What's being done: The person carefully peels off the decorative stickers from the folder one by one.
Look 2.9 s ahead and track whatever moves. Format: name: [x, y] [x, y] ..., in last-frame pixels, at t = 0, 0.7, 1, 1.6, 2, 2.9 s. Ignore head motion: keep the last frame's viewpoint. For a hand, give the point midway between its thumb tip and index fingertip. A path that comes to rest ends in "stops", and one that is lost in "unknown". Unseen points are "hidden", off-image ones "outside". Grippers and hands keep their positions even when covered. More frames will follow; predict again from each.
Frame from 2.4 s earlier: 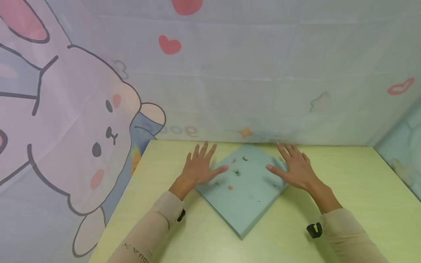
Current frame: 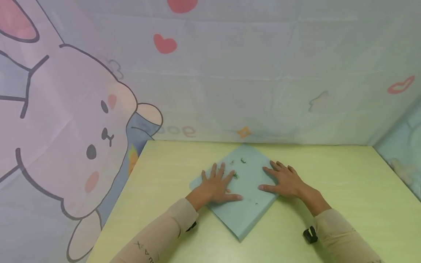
light blue folder: [241, 190] [241, 190] [239, 189] [234, 183] stops
right hand: [257, 173] [258, 173] [259, 175] [257, 186] [257, 188] [258, 180]

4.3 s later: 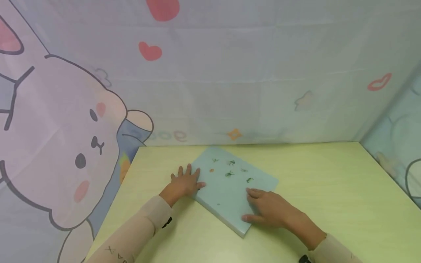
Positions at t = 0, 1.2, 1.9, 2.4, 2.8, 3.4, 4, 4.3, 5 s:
dark green curved sticker: [249, 180] [249, 180] [249, 180] [249, 180] [244, 187] stops
right hand: [241, 201] [237, 216] [238, 191] [243, 184] stops

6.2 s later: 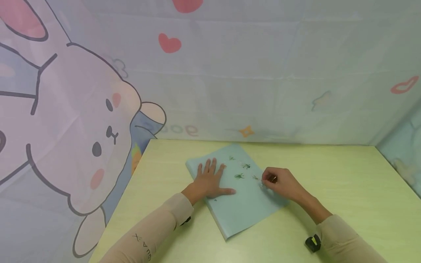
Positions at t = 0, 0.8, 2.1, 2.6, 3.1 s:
dark green curved sticker: [262, 185] [269, 178] [283, 166] [283, 166] hidden
right hand: [258, 179] [265, 171] [278, 160] [277, 158] [264, 159]

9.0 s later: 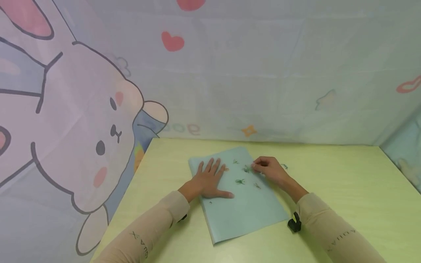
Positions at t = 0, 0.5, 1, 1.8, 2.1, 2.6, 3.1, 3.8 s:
green leafy plant sticker: [247, 169] [259, 151] [279, 151] [294, 160] [296, 161] [296, 161] [299, 162] hidden
right hand: [248, 164] [261, 151] [279, 150] [293, 160] [294, 162] [293, 162] [295, 163] [281, 159]

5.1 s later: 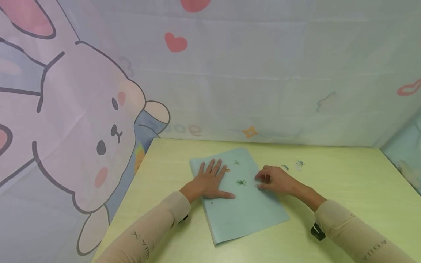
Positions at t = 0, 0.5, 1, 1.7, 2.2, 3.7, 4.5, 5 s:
small pale plant sticker: [258, 186] [258, 185] [257, 188] [257, 187] [256, 186] [257, 176] [274, 167] [290, 158]
right hand: [252, 180] [253, 182] [252, 184] [253, 184] [251, 182] [255, 174] [272, 165] [286, 157]

